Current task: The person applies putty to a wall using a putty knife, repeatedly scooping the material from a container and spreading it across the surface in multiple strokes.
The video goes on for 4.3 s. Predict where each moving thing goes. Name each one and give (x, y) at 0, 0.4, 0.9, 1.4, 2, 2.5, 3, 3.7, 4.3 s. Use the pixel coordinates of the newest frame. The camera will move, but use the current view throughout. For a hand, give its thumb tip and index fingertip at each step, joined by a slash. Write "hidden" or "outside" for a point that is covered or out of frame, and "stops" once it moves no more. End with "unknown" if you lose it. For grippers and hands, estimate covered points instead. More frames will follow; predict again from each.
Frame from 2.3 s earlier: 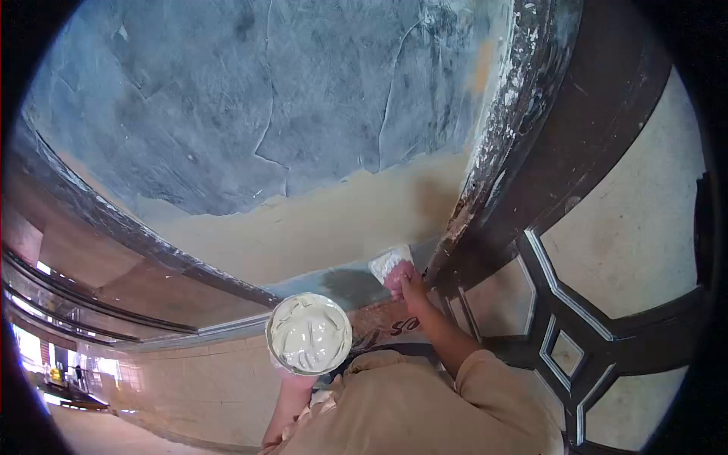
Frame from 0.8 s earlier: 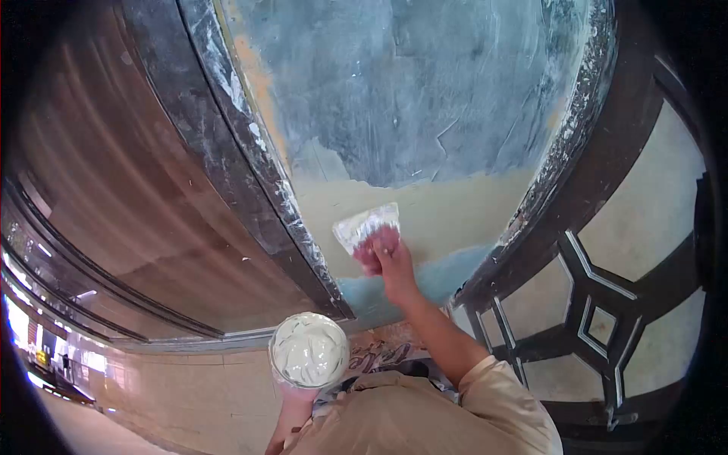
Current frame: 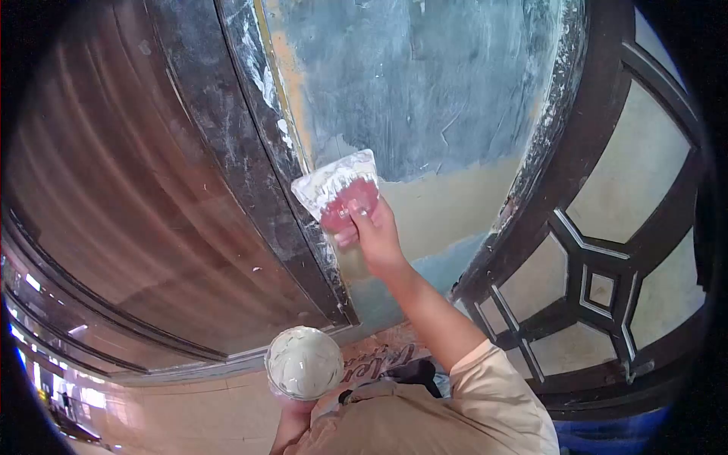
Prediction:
red putty knife: (339, 193) (359, 289) (369, 280) (373, 216) (359, 219) (343, 200) (365, 241) (371, 214) (375, 261)
round tub of white putty: (304, 363) (302, 366) (299, 369) (316, 359) (322, 357) (315, 362) (320, 358) (336, 350) hidden
right hand: (354, 211)/(351, 202) (366, 288)/(364, 287) (373, 280)/(372, 278) (384, 226)/(379, 225) (370, 230)/(368, 222) (356, 211)/(354, 204) (377, 246)/(373, 241) (385, 228)/(383, 221) (389, 266)/(390, 256)

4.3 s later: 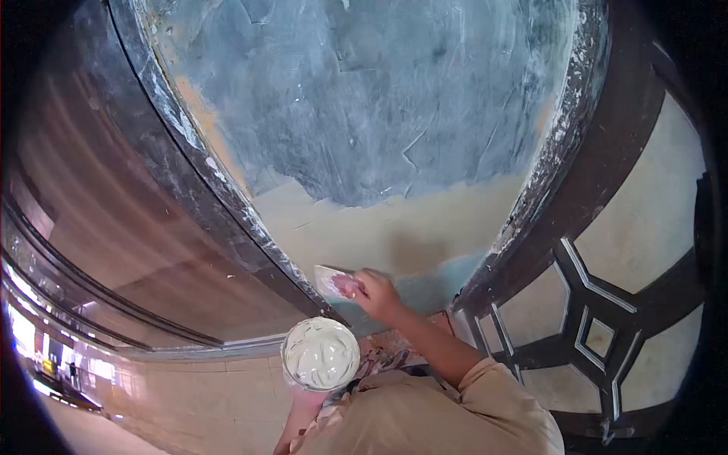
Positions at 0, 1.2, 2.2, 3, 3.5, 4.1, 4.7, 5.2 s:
red putty knife: (338, 283) (404, 234) (490, 218) (487, 231) (485, 229) (473, 219) (451, 222) (441, 216)
round tub of white putty: hidden (397, 323) (400, 334) (400, 336) (405, 334) (404, 331) (390, 337) (357, 340)
right hand: (352, 290)/(355, 278) (426, 234)/(434, 227) (498, 223)/(496, 216) (495, 229)/(490, 231) (494, 226)/(492, 228) (478, 224)/(477, 222) (460, 228)/(459, 224) (448, 221)/(450, 217)

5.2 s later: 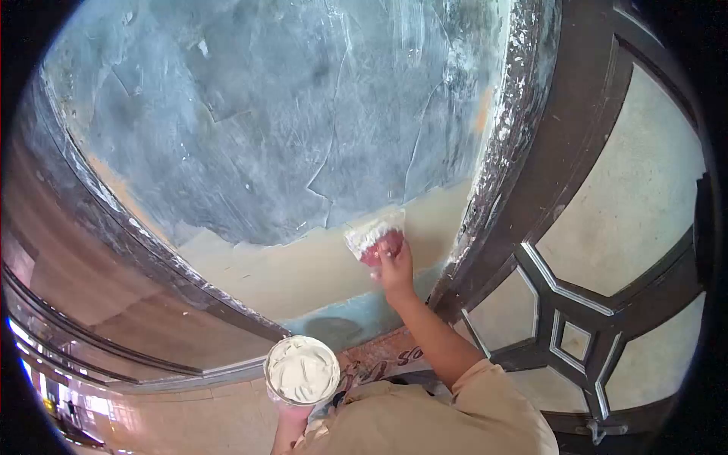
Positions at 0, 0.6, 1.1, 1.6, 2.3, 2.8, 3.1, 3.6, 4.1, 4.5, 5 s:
red putty knife: (377, 239) (342, 252) (317, 251) (336, 306) (300, 314) (294, 322) (267, 304) (255, 301) (247, 285) (288, 328) (244, 328)
round tub of white putty: (301, 371) (284, 373) (263, 384) (258, 385) (235, 392) (234, 393) (231, 393) (230, 392) (230, 391) (227, 387) (226, 380)
left hand: (282, 376)/(291, 352) (256, 375)/(273, 353) (249, 388)/(253, 366) (264, 393)/(249, 369) (238, 403)/(229, 373) (229, 403)/(229, 379) (249, 408)/(224, 382) (237, 406)/(221, 381) (241, 405)/(222, 379) (246, 405)/(218, 378) (200, 385)/(218, 363)
right hand: (383, 243)/(388, 238) (349, 261)/(356, 253) (321, 258)/(327, 256) (337, 308)/(344, 303) (302, 314)/(308, 310) (297, 322)/(303, 319) (275, 312)/(281, 307) (258, 309)/(264, 302) (251, 298)/(258, 290) (296, 333)/(302, 329) (266, 335)/(254, 328)

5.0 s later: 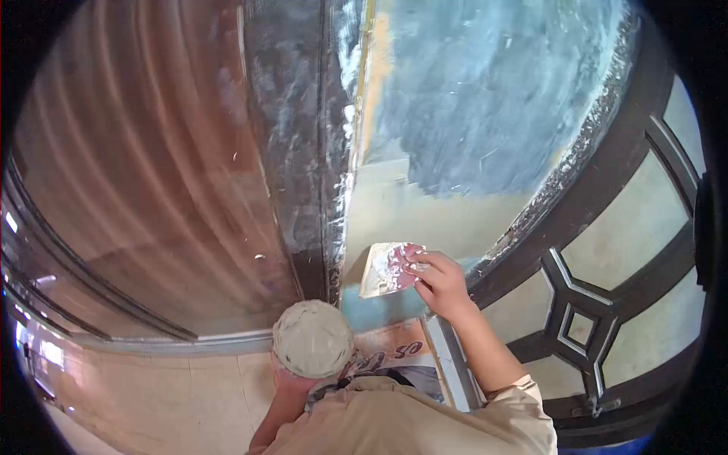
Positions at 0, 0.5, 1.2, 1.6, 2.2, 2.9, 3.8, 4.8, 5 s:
red putty knife: (390, 268) (355, 295) (354, 286) (303, 254) (311, 280) (314, 302) (304, 270) (391, 270) (432, 265)
round tub of white putty: (313, 339) (327, 326) (296, 326) (310, 327) (299, 332) (288, 321) (307, 332) (375, 306) (393, 300)
left hand: (277, 345)/(299, 319) (281, 322)/(310, 299) (252, 327)/(281, 296) (264, 324)/(288, 295) (248, 324)/(278, 298) (236, 330)/(268, 290) (253, 334)/(280, 302) (315, 307)/(357, 274) (335, 302)/(375, 271)
right hand: (415, 276)/(411, 267) (364, 294)/(363, 264) (374, 270)/(360, 263) (341, 277)/(338, 278) (356, 301)/(351, 298) (325, 306)/(313, 309) (309, 302)/(304, 305) (387, 260)/(391, 248) (417, 251)/(418, 238)

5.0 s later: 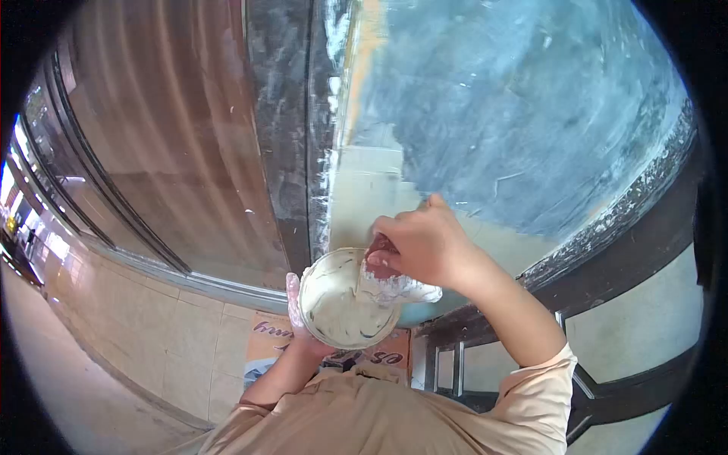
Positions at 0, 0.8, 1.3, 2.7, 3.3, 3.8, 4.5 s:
red putty knife: (392, 276) (465, 292) (461, 270) (490, 241) (478, 265) (480, 268) (496, 252)
round tub of white putty: (349, 298) (413, 316) (403, 319) (365, 318) (380, 329) (386, 326) (396, 316)
left hand: (290, 277)/(343, 262) (374, 297)/(410, 278) (364, 305)/(399, 283) (330, 296)/(363, 286) (350, 311)/(383, 297) (359, 309)/(387, 294) (370, 298)/(398, 287)
right hand: (382, 255)/(389, 241) (466, 271)/(474, 258) (463, 268)/(472, 257) (504, 250)/(493, 247) (491, 268)/(481, 265) (494, 270)/(483, 266) (508, 258)/(499, 259)

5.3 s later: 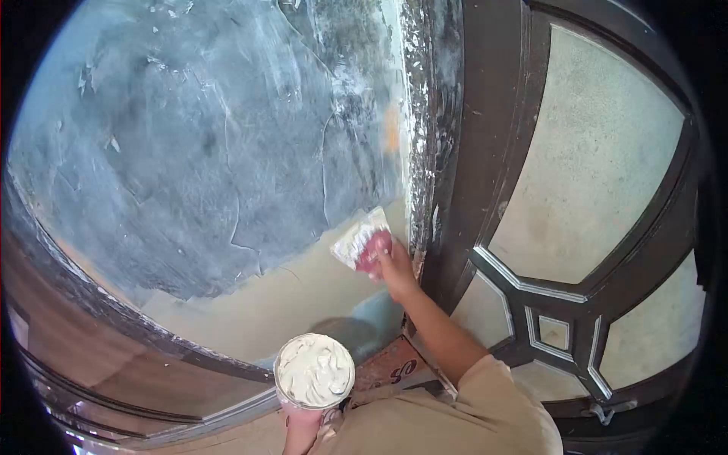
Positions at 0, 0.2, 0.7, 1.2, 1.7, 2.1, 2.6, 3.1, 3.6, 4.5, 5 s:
red putty knife: (363, 242) (368, 258) (378, 254) (385, 270) (370, 286) (351, 267) (352, 327) (333, 334) (258, 316) (365, 311) (319, 293)
round tub of white putty: (314, 372) (318, 371) (319, 373) (317, 373) (318, 372) (321, 372) (308, 386) (268, 405) hidden hidden (272, 405)
left hand: (279, 373)/(299, 350) (286, 372)/(305, 349) (286, 378)/(303, 354) (284, 378)/(301, 353) (284, 376)/(304, 353) (291, 378)/(303, 356) (278, 392)/(290, 371) (244, 408)/(256, 388) unknown
right hand: (380, 246)/(375, 244) (380, 254)/(375, 253) (387, 248)/(383, 255) (393, 260)/(389, 263) (379, 288)/(381, 283) (363, 269)/(366, 267) (361, 327)/(366, 319) (339, 335)/(344, 334) (270, 323)/(278, 322) (373, 313)/(382, 309) (332, 295)/(337, 286)

